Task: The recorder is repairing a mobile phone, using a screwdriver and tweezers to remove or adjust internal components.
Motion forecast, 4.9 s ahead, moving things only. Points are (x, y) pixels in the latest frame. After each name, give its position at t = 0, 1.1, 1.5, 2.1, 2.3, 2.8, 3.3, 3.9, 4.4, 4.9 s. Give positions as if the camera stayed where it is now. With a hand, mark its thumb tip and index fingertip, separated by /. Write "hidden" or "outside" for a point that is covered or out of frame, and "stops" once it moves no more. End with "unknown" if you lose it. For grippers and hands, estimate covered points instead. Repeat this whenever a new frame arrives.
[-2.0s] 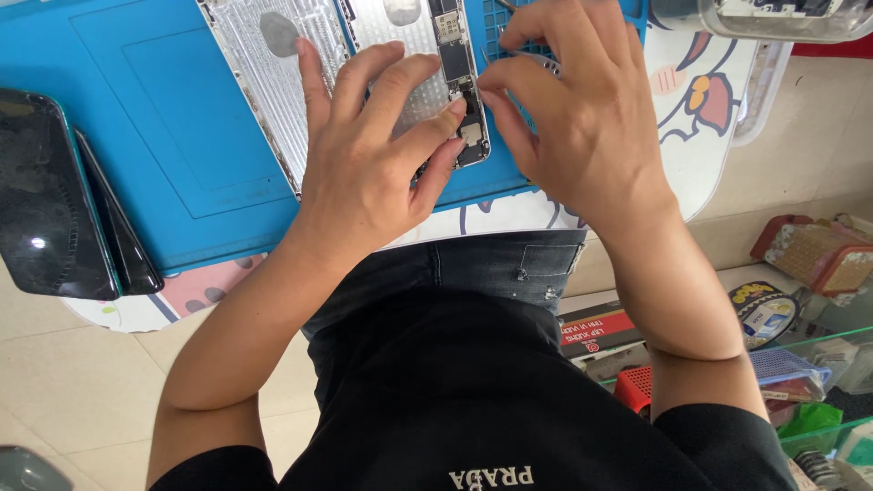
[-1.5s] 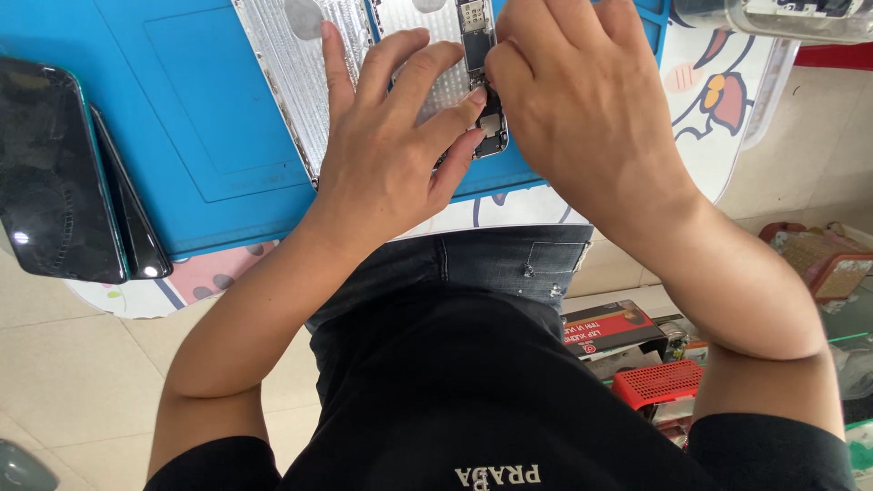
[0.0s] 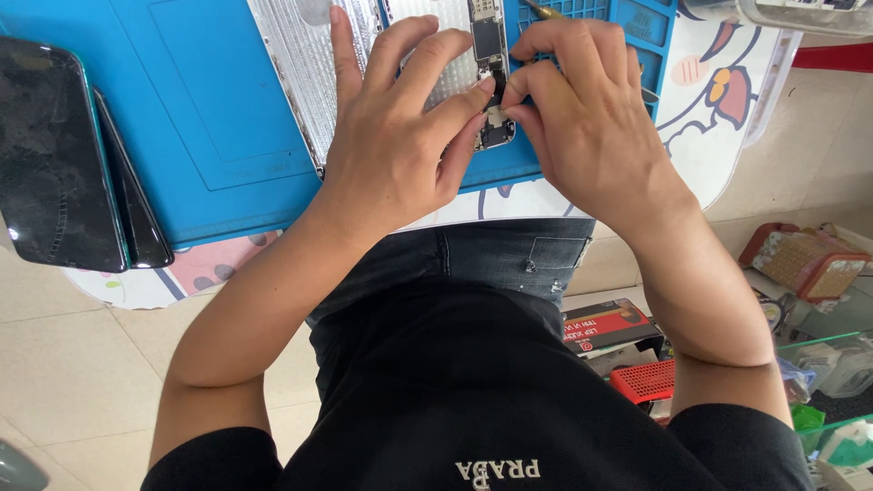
gold screwdriver with dark cap: hidden (538, 89) (538, 89) (538, 89) (539, 92) (616, 119) (581, 124) (565, 130) (564, 150) hidden
left hand: (470, 120)/(478, 101) (468, 104)/(464, 76) (460, 96)/(436, 96) (411, 62)/(475, 30) (425, 78)/(473, 68) (440, 86)/(476, 79) (479, 145)/(494, 110) (481, 141)/(497, 109) (482, 140)/(495, 114) (482, 144)/(496, 118)
right hand: (519, 109)/(521, 107) (554, 85)/(563, 75) (570, 88)/(575, 78) (557, 129)/(571, 106) (548, 131)/(563, 95) (614, 128)/(617, 113) (559, 119)/(567, 111) (517, 121)/(547, 117) (526, 150)/(536, 133) (532, 115)/(539, 82)

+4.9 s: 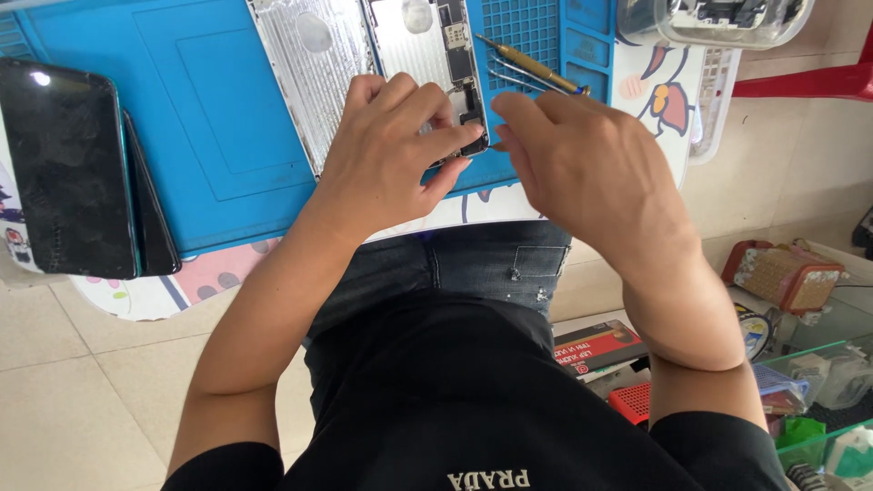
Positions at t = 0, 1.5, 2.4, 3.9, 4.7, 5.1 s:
gold screwdriver with dark cap: hidden hidden (516, 150) (569, 118) (525, 144) (523, 143)
left hand: (464, 163)/(474, 139) (460, 171)/(458, 140) (460, 171)/(468, 122) (463, 168)/(467, 100) (465, 169)/(467, 104) (463, 169)/(473, 98)
right hand: (503, 134)/(507, 107) (499, 153)/(504, 96) (500, 157)/(500, 105) (589, 98)/(565, 103) (511, 141)/(513, 133) (511, 143)/(514, 132)

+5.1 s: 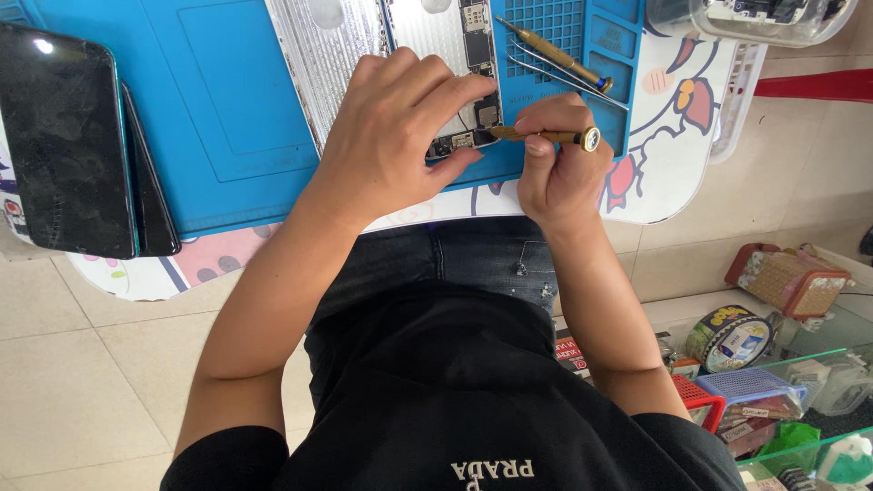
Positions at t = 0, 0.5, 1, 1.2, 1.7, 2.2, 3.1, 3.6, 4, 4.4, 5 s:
gold screwdriver with dark cap: (542, 135) (536, 136) hidden hidden hidden hidden hidden hidden hidden (559, 146) (553, 148)
left hand: (476, 160)/(492, 85) (477, 157)/(489, 85) (480, 154)/(490, 81) (477, 160)/(492, 79) (479, 155)/(493, 69) (478, 156)/(491, 66) (473, 150)/(493, 58) (469, 150)/(490, 55) (477, 154)/(491, 45) (478, 159)/(491, 48) (476, 155)/(488, 60)
right hand: (530, 135)/(533, 123) (518, 124)/(524, 125) (476, 139)/(520, 134) (485, 154)/(543, 158) (506, 162)/(504, 137) (490, 148)/(526, 145) (482, 165)/(488, 120) (510, 159)/(482, 115) (511, 154)/(502, 121) (545, 152)/(545, 126) (532, 146)/(536, 123)

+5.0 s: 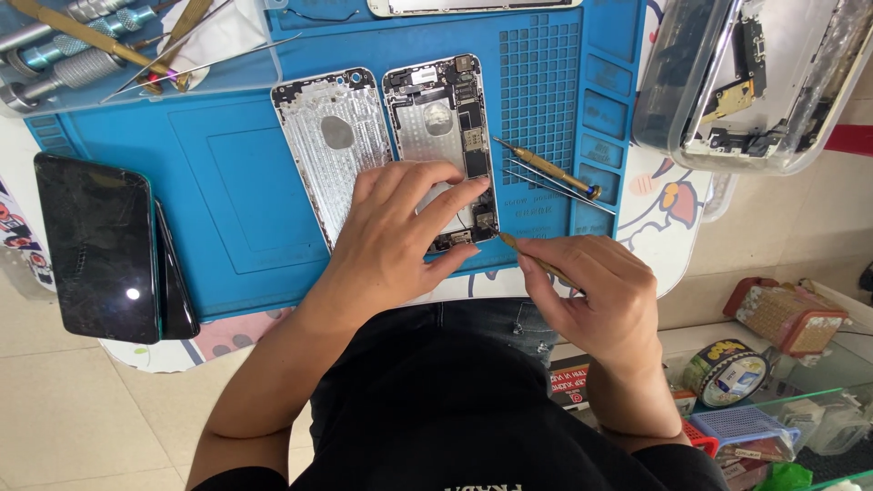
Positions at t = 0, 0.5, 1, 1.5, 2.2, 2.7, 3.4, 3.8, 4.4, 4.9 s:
gold screwdriver with dark cap: (544, 263) (542, 266) (540, 267) (540, 268) (567, 244) (560, 243) (523, 268) (484, 280) (545, 218) (542, 221)
small black and silver speaker module: (484, 217) (484, 217) (484, 217) (484, 217) (481, 224) (479, 226) (364, 251) (267, 245) (272, 237) (272, 237)
left hand: (472, 256)/(484, 183) (474, 257)/(483, 185) (474, 259)/(478, 233) (470, 254)/(481, 229) (468, 242)/(469, 212) (476, 247)/(461, 242) (352, 257)/(340, 252) (256, 248)/(242, 258) (422, 293)/(462, 273) (425, 274)/(450, 271)
right hand: (525, 256)/(529, 241) (523, 260)/(528, 243) (520, 262)/(524, 246) (522, 263)/(528, 245) (563, 238)/(567, 221) (556, 237)/(562, 227) (513, 260)/(517, 254) (476, 275)/(478, 272) (542, 243)/(536, 227) (546, 228)/(552, 197)

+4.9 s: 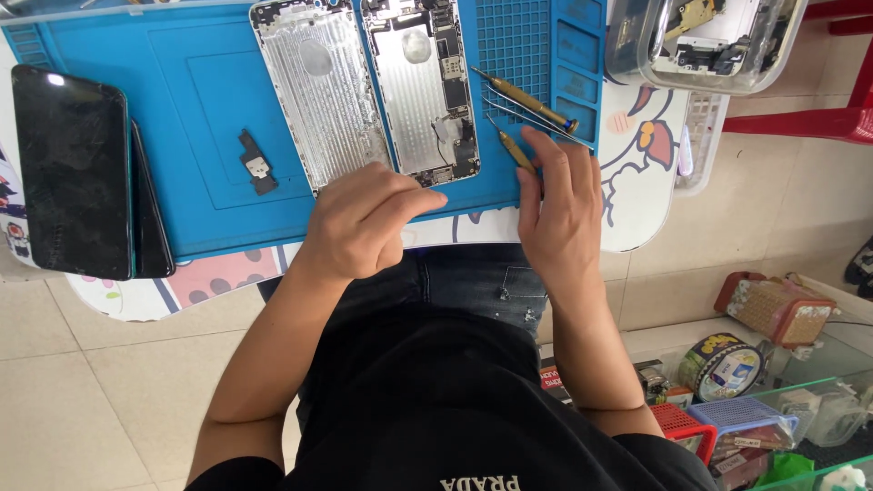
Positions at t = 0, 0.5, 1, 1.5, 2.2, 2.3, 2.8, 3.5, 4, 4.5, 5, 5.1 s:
gold screwdriver with dark cap: (521, 158) (538, 159) (520, 182) (499, 182) (473, 191) (471, 190) (473, 179) (465, 184) (468, 184) (502, 191) (491, 191) (493, 191)
left hand: (409, 200)/(433, 196) (409, 199)/(428, 159) (414, 188)/(437, 148) (419, 188)/(437, 153) (419, 191)/(436, 160) (419, 191)/(436, 160) (417, 189)/(435, 157) (416, 189)/(435, 160) (414, 187)/(435, 157) (452, 195)/(441, 170) (441, 185)/(436, 171) (442, 185)/(436, 174)
right hand: (526, 169)/(529, 130) (506, 168)/(523, 132) (487, 171)/(484, 174) (460, 181)/(465, 164) (471, 193)/(493, 190) (466, 191)/(478, 180) (469, 192)/(472, 164) (485, 181)/(459, 157) (476, 194)/(479, 183) (502, 193)/(499, 183) (494, 193)/(490, 182) (494, 191)/(491, 181)

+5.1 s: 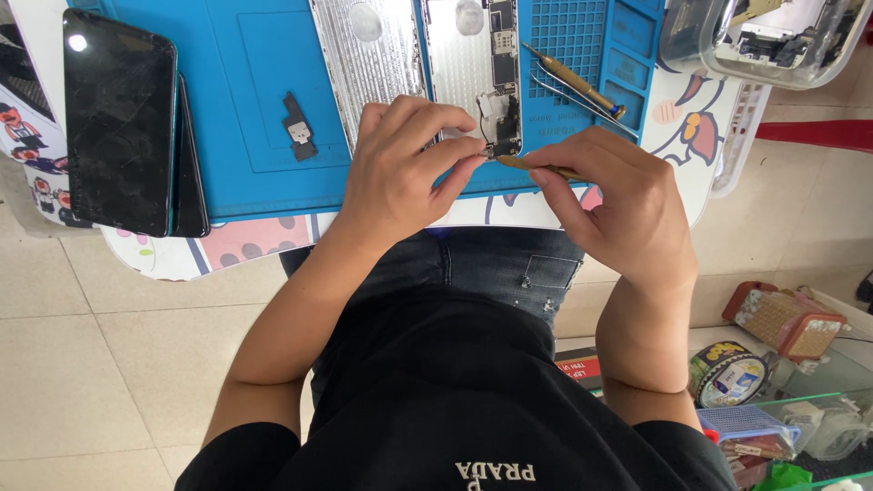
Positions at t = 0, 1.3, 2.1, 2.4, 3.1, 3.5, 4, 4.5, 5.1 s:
gold screwdriver with dark cap: (537, 168) (525, 185) (534, 148) (536, 146) (522, 158) (504, 157) (495, 155) (485, 153) (488, 154)
left hand: (481, 161)/(476, 149) (269, 40)/(264, 25) (473, 172)/(468, 134) (473, 171)/(469, 133) (472, 172)/(467, 132) (470, 171)/(466, 133) (464, 177)/(460, 145) (468, 174)/(464, 142) (468, 173)/(463, 138)
right hand: (538, 168)/(537, 156) (527, 172)/(525, 170) (536, 138)/(530, 141) (534, 138)/(527, 141) (519, 142)/(527, 146) (494, 156)/(499, 149) (482, 172)/(500, 155) (471, 181)/(467, 102) (501, 171)/(482, 114)

